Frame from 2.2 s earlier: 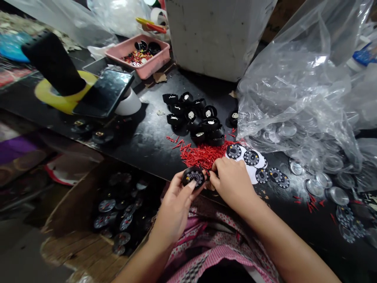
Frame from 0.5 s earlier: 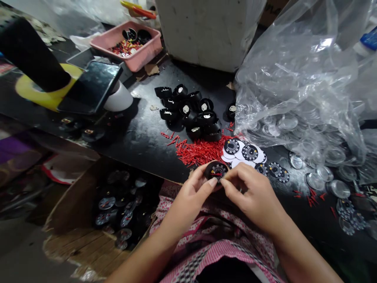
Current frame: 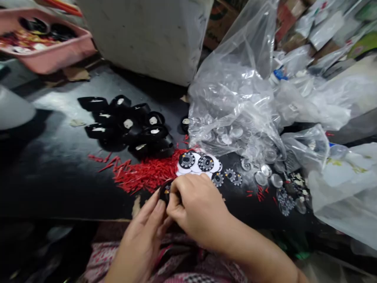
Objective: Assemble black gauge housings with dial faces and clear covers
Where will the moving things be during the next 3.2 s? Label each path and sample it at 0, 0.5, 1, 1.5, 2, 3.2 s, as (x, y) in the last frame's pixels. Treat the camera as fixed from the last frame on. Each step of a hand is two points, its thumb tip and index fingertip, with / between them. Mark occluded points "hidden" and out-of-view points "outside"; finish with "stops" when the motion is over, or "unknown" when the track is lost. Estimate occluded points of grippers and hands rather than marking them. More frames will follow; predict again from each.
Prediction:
black gauge housing with dial: (166, 193) (173, 177) (184, 191) (170, 205) hidden hidden
clear round cover: hidden (229, 138) (185, 190) (170, 203) hidden hidden
red gauge needle: (172, 184) (174, 177) hidden hidden hidden hidden
left hand: (166, 196)/(169, 187) (166, 175)/(171, 168) (186, 192)/(188, 175) (173, 212)/(178, 188) (24, 238)/(38, 211) (164, 99)/(158, 92)
right hand: (176, 194)/(176, 199) (234, 132)/(234, 131) (187, 180)/(181, 181) (174, 185)/(175, 201) (176, 208)/(172, 208) (174, 211)/(173, 213)

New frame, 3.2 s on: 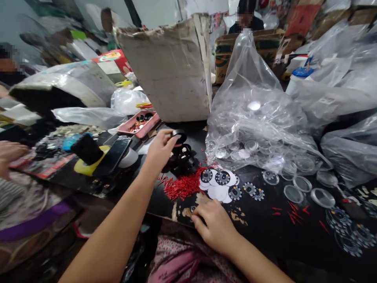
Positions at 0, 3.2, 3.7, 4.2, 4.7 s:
black gauge housing: (179, 138) hidden hidden (185, 229) (198, 202)

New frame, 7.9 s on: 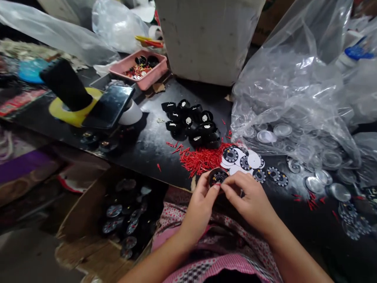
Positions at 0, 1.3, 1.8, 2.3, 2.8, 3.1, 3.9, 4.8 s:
black gauge housing: (219, 178) (216, 178) (225, 173) (225, 169) (226, 181) (205, 187) hidden hidden
black gauge housing: hidden hidden hidden hidden hidden hidden (203, 172) (217, 172)
black printed dial face: (219, 177) (217, 177) (221, 173) (225, 168) hidden hidden hidden hidden
clear round cover: hidden hidden hidden (254, 157) (226, 180) (205, 185) hidden hidden
left hand: (218, 182)/(217, 172) (220, 183)/(219, 171) (224, 178)/(222, 169) (219, 165)/(225, 163) (233, 184)/(233, 168) (203, 195)/(206, 182) (200, 176)/(195, 150) (210, 165)/(219, 164)
right hand: (225, 186)/(225, 191) (226, 183)/(223, 183) (239, 166)/(237, 169) (253, 153)/(248, 146) (233, 159)/(232, 176) (213, 170)/(215, 182) (211, 168)/(210, 175) (228, 181)/(225, 164)

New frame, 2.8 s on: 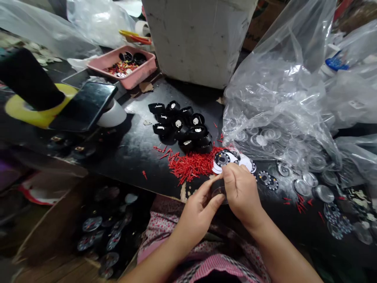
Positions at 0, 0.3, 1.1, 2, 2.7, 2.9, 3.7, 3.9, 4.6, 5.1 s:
black gauge housing: (218, 189) (196, 197) hidden hidden hidden hidden hidden hidden hidden hidden
black gauge housing: hidden hidden (194, 180) (208, 179) (214, 188) (216, 188) (174, 191) (187, 180) (197, 181) (197, 188)
black printed dial face: hidden hidden hidden (222, 179) (217, 189) (218, 189) (174, 190) (188, 180) (198, 180) (202, 180)
clear round cover: (218, 188) (196, 193) hidden hidden hidden hidden hidden hidden hidden hidden
left hand: (225, 192)/(225, 174) (193, 205)/(197, 189) (190, 184)/(185, 157) (200, 172)/(211, 169) (213, 187)/(217, 175) (214, 189)/(219, 177) (174, 190)/(178, 182) (184, 182)/(187, 173) (199, 186)/(200, 173) (199, 193)/(199, 181)
right hand: (225, 166)/(224, 184) (204, 178)/(206, 190) (202, 176)/(201, 183) (220, 188)/(216, 170) (221, 182)/(223, 185) (220, 181)/(222, 183) (198, 175)/(201, 178) (200, 179)/(204, 183) (205, 185)/(205, 190) (205, 191)/(211, 203)

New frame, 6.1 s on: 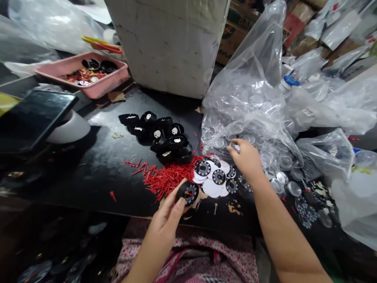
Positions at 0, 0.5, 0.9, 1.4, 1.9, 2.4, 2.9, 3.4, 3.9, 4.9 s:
black gauge housing: (188, 193) (188, 196) (186, 200) (186, 214) hidden hidden hidden hidden hidden hidden
black gauge housing: hidden hidden hidden hidden hidden (176, 192) (189, 213) (176, 202) (184, 199) (193, 201)
black printed dial face: hidden hidden hidden hidden (215, 182) (215, 182) (219, 177) (204, 194) (216, 183) (194, 203)
clear round cover: hidden (235, 151) (186, 199) (186, 212) hidden hidden hidden hidden hidden hidden
left hand: (182, 198)/(183, 184) (182, 193)/(189, 184) (189, 197)/(193, 182) (186, 218)/(190, 198) (152, 159)/(145, 146) (177, 202)/(166, 177) (192, 218)/(192, 201) (167, 193)/(182, 187) (174, 194)/(186, 189) (192, 204)/(196, 188)
right hand: (227, 150)/(227, 149) (238, 150)/(233, 146) (194, 195)/(184, 184) (186, 191)/(190, 206) (175, 209)/(174, 219) (179, 196)/(184, 194) (219, 183)/(219, 171) (205, 192)/(204, 180) (218, 177)/(225, 180) (199, 194)/(204, 199)

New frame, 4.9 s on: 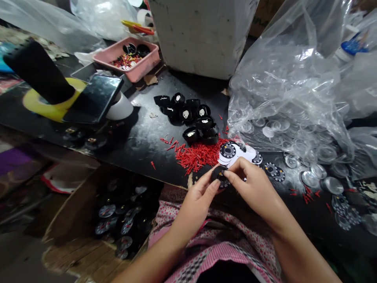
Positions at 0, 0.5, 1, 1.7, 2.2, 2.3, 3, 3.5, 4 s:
black gauge housing: (220, 177) (210, 181) (216, 189) (174, 173) (193, 169) (194, 170) (201, 166) (207, 171) (210, 177)
black printed dial face: (222, 178) (210, 180) (195, 178) (172, 173) (190, 169) (192, 169) (200, 165) (207, 169) hidden
left hand: (219, 179)/(222, 166) (213, 183)/(215, 172) (221, 193)/(230, 179) (173, 173)/(175, 162) (193, 171)/(195, 163) (194, 171)/(197, 163) (199, 171)/(195, 157) (210, 177)/(207, 169) (211, 183)/(210, 173)
right hand: (226, 172)/(230, 176) (222, 180)/(215, 175) (222, 190)/(223, 191) (205, 165)/(205, 165) (209, 170)/(209, 171) (211, 170)/(211, 172) (214, 174)/(214, 179) (216, 175)/(216, 182) (217, 181)/(222, 193)

